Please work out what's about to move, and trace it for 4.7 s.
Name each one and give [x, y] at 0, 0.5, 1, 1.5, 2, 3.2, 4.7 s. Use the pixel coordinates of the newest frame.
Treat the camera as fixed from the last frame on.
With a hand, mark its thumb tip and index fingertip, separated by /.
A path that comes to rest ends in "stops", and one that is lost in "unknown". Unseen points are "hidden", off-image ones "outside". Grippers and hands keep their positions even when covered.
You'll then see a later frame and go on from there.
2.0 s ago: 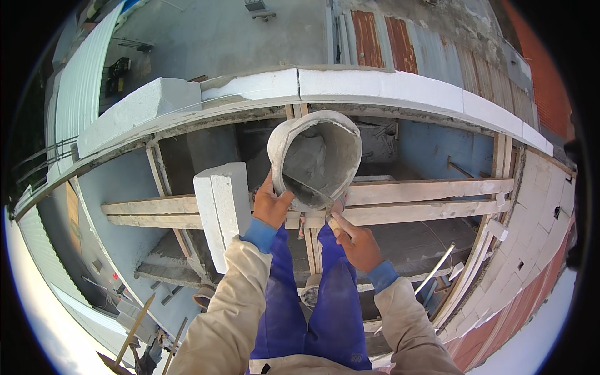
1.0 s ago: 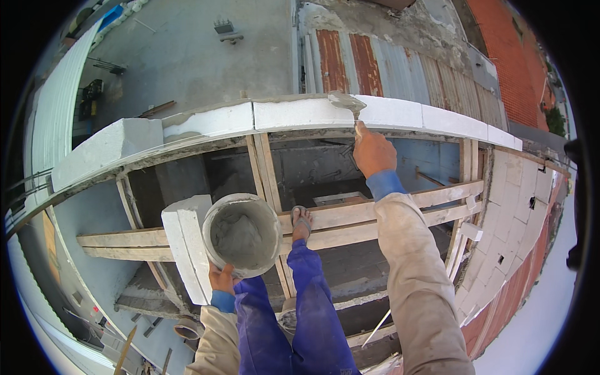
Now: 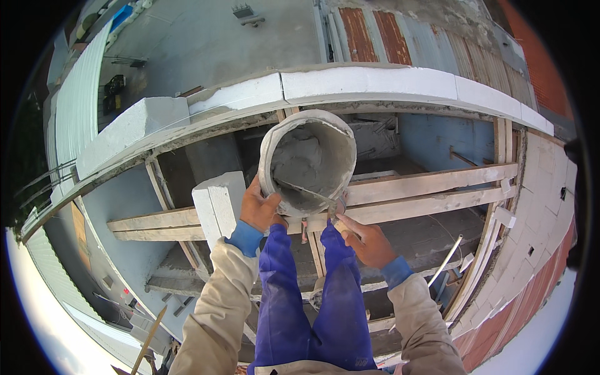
grey mortar bucket: [307, 162] [292, 175] [293, 201] [304, 192] [289, 171] [283, 204] [259, 188]
wooden-handled trowel: [323, 202] [328, 193] [392, 92] [350, 100] [318, 186] [326, 98] [292, 163]
left hand: [278, 195]/[274, 167] [270, 209]/[262, 188] [280, 229]/[271, 214] [293, 223]/[284, 209] [278, 204]/[269, 188] [276, 233]/[266, 222] [256, 221]/[247, 209]
right hand: [341, 230]/[338, 211] [360, 224]/[337, 222] [381, 122]/[388, 113] [355, 126]/[360, 116] [343, 205]/[340, 190] [342, 121]/[345, 108] [315, 188]/[303, 186]

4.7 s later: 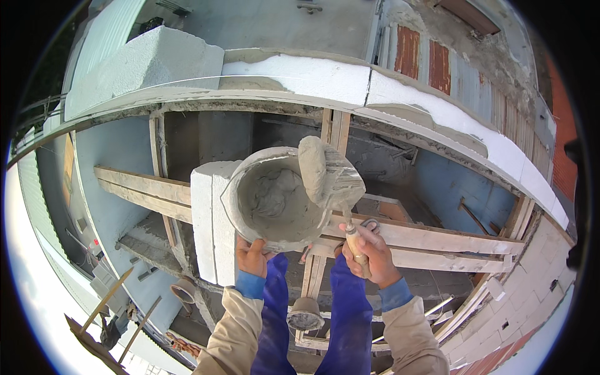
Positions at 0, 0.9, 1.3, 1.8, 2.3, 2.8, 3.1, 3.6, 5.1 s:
grey mortar bucket: [278, 199] [296, 221] [297, 209] [274, 212] [273, 237] [257, 233] [228, 250] [223, 234] [216, 219]
wooden-handled trowel: [338, 190] [303, 128] [330, 221] [325, 153] [305, 150] [238, 117] [271, 118] [265, 194] [247, 127]
left hand: [264, 240]/[256, 220] [282, 259]/[274, 241] [284, 245]/[273, 223] [265, 250]/[258, 233] [263, 270]/[257, 253] [234, 276]/[229, 260] [224, 281]/[219, 263] [216, 269]/[212, 250] [212, 256]/[208, 239]
right hand: [360, 236]/[341, 223] [334, 156]/[328, 142] [340, 258]/[342, 244] [328, 203]/[326, 185] [299, 190]/[305, 170] [175, 161]/[203, 144] [210, 163]/[230, 148] [228, 249]/[241, 221] [184, 177]/[207, 157]

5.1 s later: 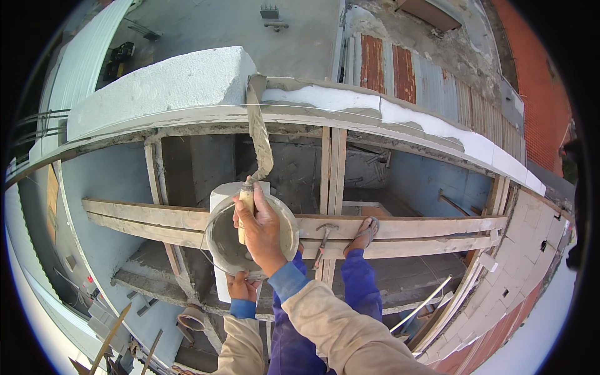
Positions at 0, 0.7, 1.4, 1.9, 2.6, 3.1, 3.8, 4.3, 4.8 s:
grey mortar bucket: [246, 236] [247, 236] [259, 233] [254, 235] [169, 256] [163, 240] [175, 241] stops
wooden-handled trowel: [262, 148] [292, 129] [238, 131] [240, 134] [229, 244] [176, 223] stops
white concrete block: [236, 193] [236, 193] [236, 193] [236, 193] [236, 193] [236, 193] [213, 257] [233, 256] [210, 255]
left hand: [244, 272]/[234, 258] [242, 274]/[232, 258] [239, 270]/[229, 255] [243, 268]/[235, 254] [213, 277]/[208, 268] [189, 248]/[190, 244] [250, 284]/[232, 291] [275, 270]/[248, 260] [270, 272]/[242, 260]
right hand: [234, 195]/[247, 176] [271, 172]/[275, 160] [205, 182]/[226, 162] [197, 190]/[217, 172] [223, 287]/[215, 264] [338, 249]/[339, 235] [244, 185]/[259, 177] [256, 195]/[258, 179] [260, 240]/[245, 238]

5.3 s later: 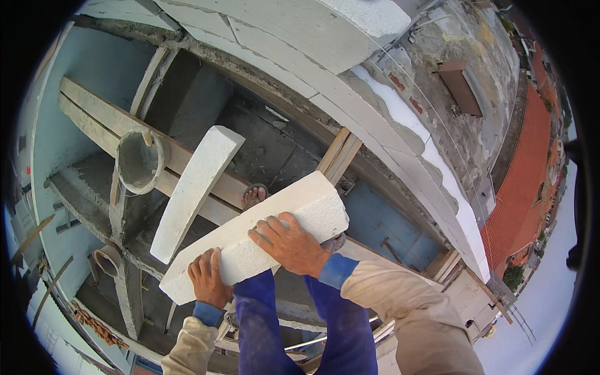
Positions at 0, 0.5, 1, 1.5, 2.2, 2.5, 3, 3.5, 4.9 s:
white concrete block: [255, 239] [428, 345] [491, 304] [492, 147] [434, 141] [433, 137] [435, 129] [441, 141] [445, 155]
left hand: [230, 284]/[218, 249] [325, 341]/[369, 312] [478, 327]/[525, 300] [495, 146]/[528, 139] [424, 143]/[460, 122] [422, 144]/[461, 119] [408, 138]/[454, 111] [398, 130]/[450, 107] [424, 124]/[437, 90]
right hand: [267, 246]/[255, 230] [414, 347]/[427, 328] [479, 341]/[513, 325] [504, 220]/[531, 196] [457, 208]/[484, 170] [456, 209]/[484, 168] [457, 202]/[484, 162] [454, 203]/[482, 163] [445, 239]/[448, 239]

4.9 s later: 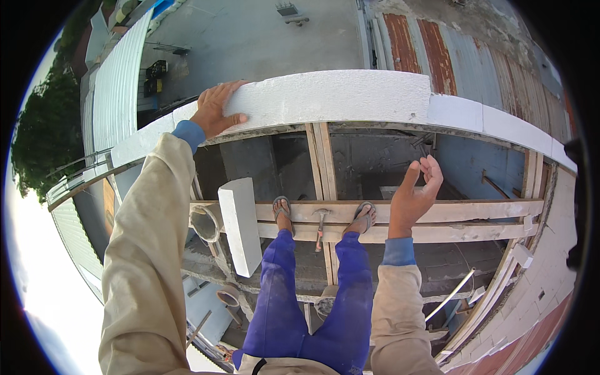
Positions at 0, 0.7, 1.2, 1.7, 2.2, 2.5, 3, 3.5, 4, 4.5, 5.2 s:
white concrete block: [309, 99] [265, 102] [226, 97] [284, 104] [285, 103] [286, 101] [296, 101] [296, 103] [289, 104] [297, 103] [307, 97]
claw hammer with orange and black grip: [320, 230] [323, 227] [325, 223] [283, 212] [159, 161] [179, 158] [208, 153] [205, 148] [190, 151] [214, 153] [347, 143]
left hand: [248, 119]/[243, 83] [178, 118]/[179, 87] [167, 116]/[164, 86] [200, 118]/[202, 96] [212, 116]/[212, 95] [211, 117]/[212, 96] [206, 121]/[206, 98] [203, 123]/[199, 101] [205, 123]/[201, 101] [203, 124]/[199, 101] [280, 106]/[285, 75]
right hand: [403, 164]/[419, 159] [320, 225]/[333, 224] [321, 229]/[327, 230] [291, 232]/[297, 227] [216, 177]/[235, 167] [227, 173]/[246, 167] [239, 175]/[260, 167] [240, 170]/[254, 163] [220, 169]/[235, 160] [236, 176]/[257, 175] [339, 168]/[355, 164]

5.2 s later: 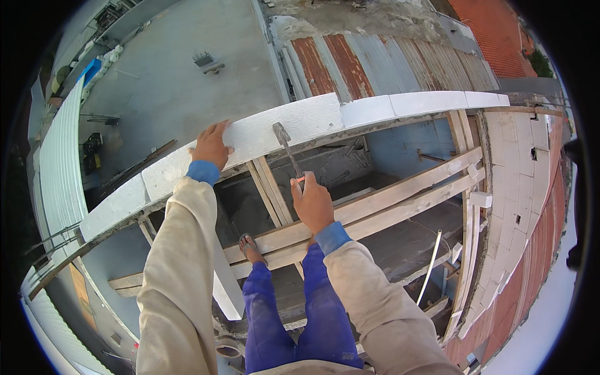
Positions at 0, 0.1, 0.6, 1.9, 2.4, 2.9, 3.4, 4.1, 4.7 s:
grey mortar bucket: [186, 281] [186, 281] [186, 281] [186, 281] [186, 281] [186, 281] [186, 281] [180, 277] [201, 295]
wooden-handled trowel: hidden hidden hidden [177, 272] [177, 272] [177, 272] [177, 272] [170, 265] [214, 286]
white concrete block: [248, 137] [248, 137] [242, 141] [231, 147] stops
claw hammer with orange and black grip: [292, 159] [286, 156] [294, 178] [201, 156] [207, 149] [202, 153] stops
left hand: [230, 150]/[229, 123] [226, 151]/[226, 124] [198, 161]/[196, 137] [211, 276]/[199, 266] [280, 328]/[275, 321] [283, 326]/[277, 316] [224, 284]/[227, 285] [193, 283]/[196, 281] [205, 320]/[205, 314]
right hand: [291, 182]/[302, 176] [293, 183]/[303, 178] [304, 205]/[309, 194] [218, 154]/[212, 140] [224, 152]/[217, 138] [280, 253]/[280, 238] [335, 286]/[332, 271] [317, 304]/[320, 287] [287, 290]/[291, 271]

